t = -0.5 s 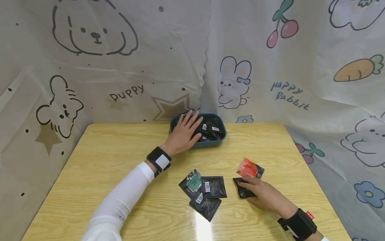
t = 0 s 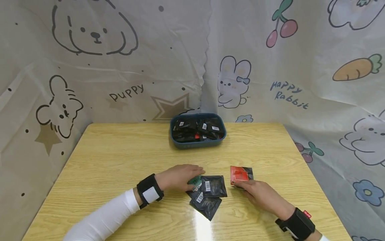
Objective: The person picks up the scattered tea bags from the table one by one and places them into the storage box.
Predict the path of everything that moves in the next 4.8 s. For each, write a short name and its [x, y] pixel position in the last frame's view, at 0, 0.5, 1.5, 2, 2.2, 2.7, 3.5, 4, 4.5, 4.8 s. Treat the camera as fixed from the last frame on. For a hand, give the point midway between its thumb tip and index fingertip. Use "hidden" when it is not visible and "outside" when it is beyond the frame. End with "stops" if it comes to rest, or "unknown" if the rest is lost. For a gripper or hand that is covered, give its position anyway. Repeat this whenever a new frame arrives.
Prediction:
black tea bag: [242, 187] [232, 152] [202, 127] [210, 126] [210, 126] [210, 126] [210, 126] [210, 126] [210, 126] hidden
green and black tea bag: [195, 183] [195, 189] [183, 186] [186, 144] [188, 130] [193, 125] [189, 123] stops
black tea bag with barcode: [214, 186] [214, 186] [214, 186] [214, 186] [217, 193] [216, 195] [217, 199] [226, 179] [215, 130] [208, 123]
left hand: [197, 178] [194, 187] [180, 183] [182, 145] [186, 131] [190, 122] [192, 135] [201, 201] [199, 212] [198, 208]
right hand: [232, 185] [225, 153] [196, 129] [205, 172] [210, 192] [210, 198] [214, 199] [221, 179] [213, 132] [203, 124]

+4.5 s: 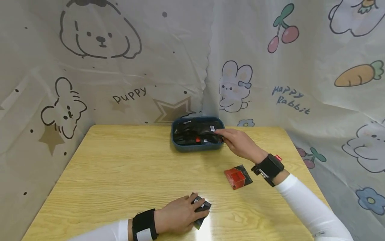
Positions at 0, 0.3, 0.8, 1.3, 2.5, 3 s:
black tea bag with barcode: [215, 133] [209, 126] [207, 130] stops
black tea bag with barcode: [200, 210] [199, 209] [202, 207] [196, 155] [186, 126] [188, 133]
red and black tea bag: [238, 177] [238, 177] [238, 177] [238, 177] [235, 178] [216, 134]
left hand: [199, 215] [198, 211] [197, 203] [190, 154] [195, 135] [195, 152]
right hand: [213, 135] [204, 127] [198, 132] [212, 139] [226, 174] [213, 134]

